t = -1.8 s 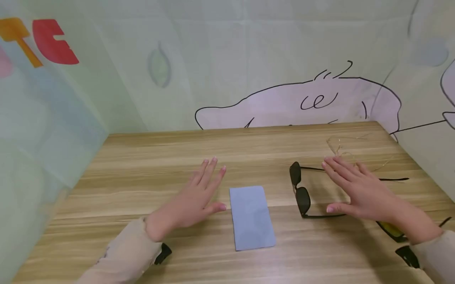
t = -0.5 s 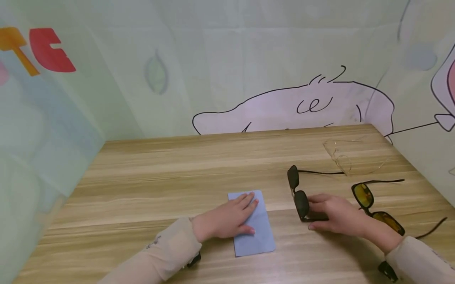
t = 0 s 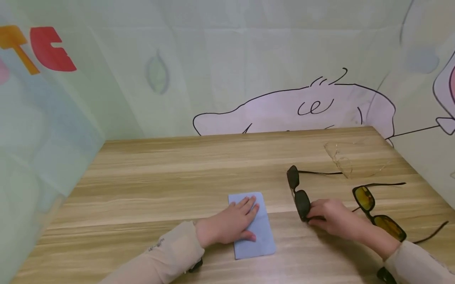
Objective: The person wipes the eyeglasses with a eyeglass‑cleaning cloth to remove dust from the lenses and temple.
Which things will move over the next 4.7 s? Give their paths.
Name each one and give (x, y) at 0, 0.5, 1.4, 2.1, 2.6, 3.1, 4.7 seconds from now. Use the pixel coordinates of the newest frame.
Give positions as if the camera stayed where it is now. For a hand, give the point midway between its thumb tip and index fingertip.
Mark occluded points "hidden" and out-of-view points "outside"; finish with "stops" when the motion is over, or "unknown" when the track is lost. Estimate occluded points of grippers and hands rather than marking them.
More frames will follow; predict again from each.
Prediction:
black sunglasses with dark lenses: (296, 192) (295, 186) (283, 178) (271, 172) (271, 172) hidden (270, 173)
light blue cleaning cloth: (252, 226) (252, 227) (244, 186) (274, 168) (278, 174) (278, 183) (286, 179)
left hand: (249, 220) (249, 220) (238, 176) (275, 179) (278, 185) (277, 194) (288, 191)
right hand: (296, 220) (294, 216) (289, 205) (279, 201) (279, 200) unknown

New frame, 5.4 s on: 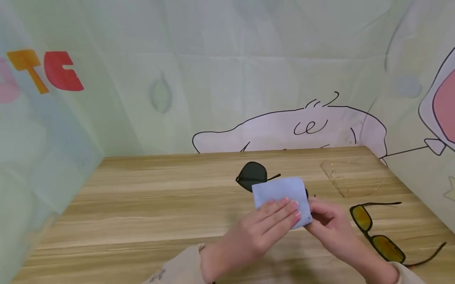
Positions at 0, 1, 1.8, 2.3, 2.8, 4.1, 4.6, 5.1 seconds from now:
light blue cleaning cloth: (282, 202) (275, 187) (287, 200) (270, 195) (268, 188) (259, 188) (242, 178) (247, 175)
left hand: (282, 219) (275, 197) (288, 217) (272, 209) (270, 202) (259, 200) (238, 187) (243, 183)

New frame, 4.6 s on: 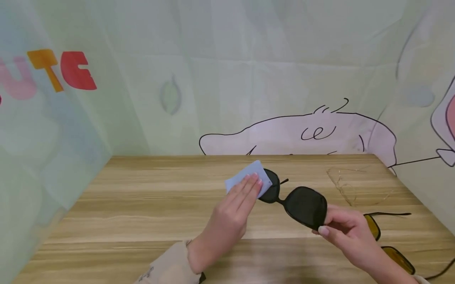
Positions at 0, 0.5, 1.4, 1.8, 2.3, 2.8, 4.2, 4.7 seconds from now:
black sunglasses with dark lenses: (282, 200) (279, 202) (280, 198) (285, 197) (287, 200) (282, 205) (286, 192) hidden
light blue cleaning cloth: (249, 181) (254, 177) (265, 183) (260, 184) (252, 179) (260, 178) (269, 193) hidden
left hand: (245, 190) (250, 186) (265, 196) (258, 198) (245, 190) (253, 188) (271, 208) unknown

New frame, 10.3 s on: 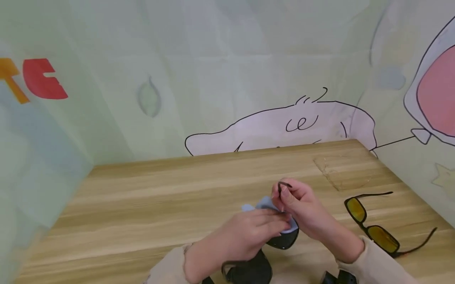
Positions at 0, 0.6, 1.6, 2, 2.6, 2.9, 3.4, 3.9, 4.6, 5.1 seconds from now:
light blue cleaning cloth: (270, 214) (272, 219) (271, 215) (273, 218) (270, 216) (271, 214) (273, 217) (277, 222) (276, 221) (267, 217)
left hand: (276, 228) (272, 235) (273, 224) (276, 236) (268, 228) (270, 226) (276, 232) (276, 238) (274, 238) (264, 233)
right hand: (268, 194) (269, 189) (267, 191) (269, 187) (272, 190) (266, 194) (266, 192) (266, 190) (273, 193) (281, 187)

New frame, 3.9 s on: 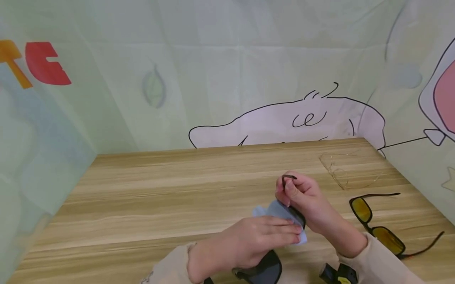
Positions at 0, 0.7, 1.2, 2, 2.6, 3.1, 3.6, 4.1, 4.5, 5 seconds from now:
black sunglasses with dark lenses: (273, 242) (271, 245) (276, 239) (270, 243) (276, 238) (286, 234) (291, 225) (288, 229) (289, 225) (290, 219)
light blue cleaning cloth: (282, 220) (281, 220) (272, 215) (283, 214) (282, 221) (282, 224) (273, 230) (279, 237) (275, 232) (271, 235)
left hand: (280, 236) (278, 236) (268, 231) (275, 226) (275, 230) (273, 237) (267, 247) (272, 258) (271, 249) (262, 241)
right hand: (272, 187) (280, 191) (288, 186) (276, 190) (284, 186) (297, 179) (302, 172) (291, 172) (295, 173) (302, 170)

